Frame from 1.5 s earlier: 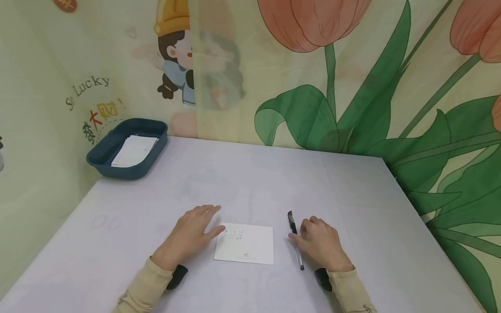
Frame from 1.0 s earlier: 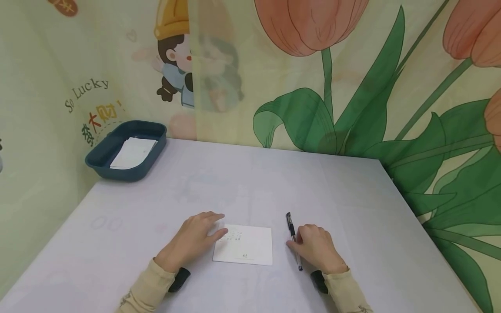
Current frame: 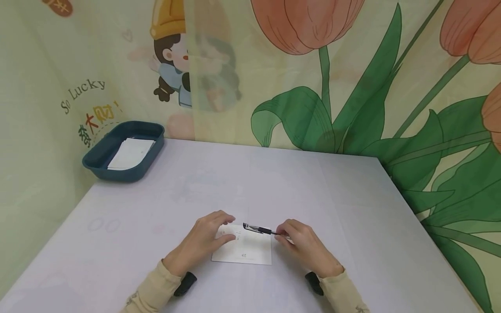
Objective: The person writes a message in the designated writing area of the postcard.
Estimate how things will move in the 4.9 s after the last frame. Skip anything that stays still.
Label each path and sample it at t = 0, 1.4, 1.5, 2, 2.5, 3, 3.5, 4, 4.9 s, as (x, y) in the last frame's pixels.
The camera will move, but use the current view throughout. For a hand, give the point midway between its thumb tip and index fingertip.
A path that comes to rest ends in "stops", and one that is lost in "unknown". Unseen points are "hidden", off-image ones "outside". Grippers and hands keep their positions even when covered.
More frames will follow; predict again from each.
black and clear gel pen: (272, 232) (267, 230) (267, 229) (270, 230) (270, 233) (273, 238) (272, 237) (284, 229) hidden
clear pen cap with black clip: (250, 227) (242, 230) (243, 229) (245, 229) (246, 232) (246, 234) (247, 234) (226, 221) (196, 214)
left hand: (233, 230) (242, 233) (242, 232) (244, 233) (245, 236) (245, 238) (245, 238) (224, 224) (190, 218)
right hand: (276, 238) (276, 233) (277, 231) (266, 230) (266, 233) (266, 238) (266, 237) (276, 229) unknown

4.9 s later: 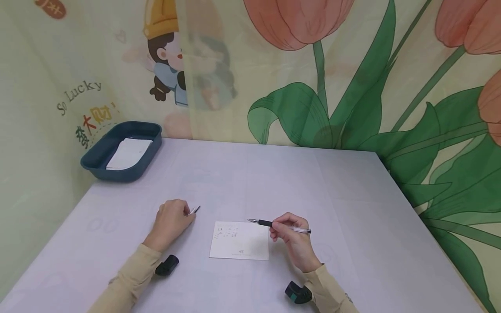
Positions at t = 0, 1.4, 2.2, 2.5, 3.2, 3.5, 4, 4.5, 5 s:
black and clear gel pen: hidden (281, 224) (280, 232) (275, 236) (267, 240) stops
white postcard: (240, 240) (240, 240) (259, 244) stops
left hand: (188, 216) (213, 230) (232, 246) stops

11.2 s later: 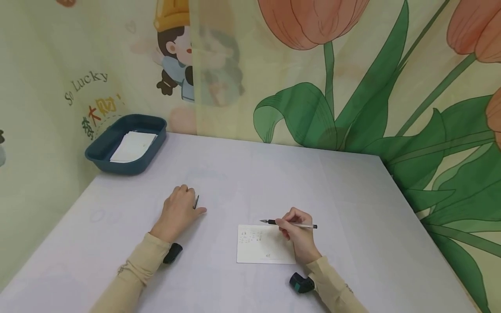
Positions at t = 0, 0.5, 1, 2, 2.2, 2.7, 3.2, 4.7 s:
black and clear gel pen: (289, 223) (291, 225) (291, 225) (286, 225) (284, 227) (281, 229) (277, 232) (277, 217)
clear pen cap with black clip: (196, 203) (196, 200) (206, 206) (235, 224) (239, 224) (246, 228) (250, 230) (257, 231)
left hand: (197, 210) (191, 207) (202, 208) (235, 226) (239, 227) (245, 230) (250, 232) (256, 234)
right hand: (279, 224) (282, 224) (281, 224) (276, 225) (275, 227) (272, 230) (270, 232) (273, 216)

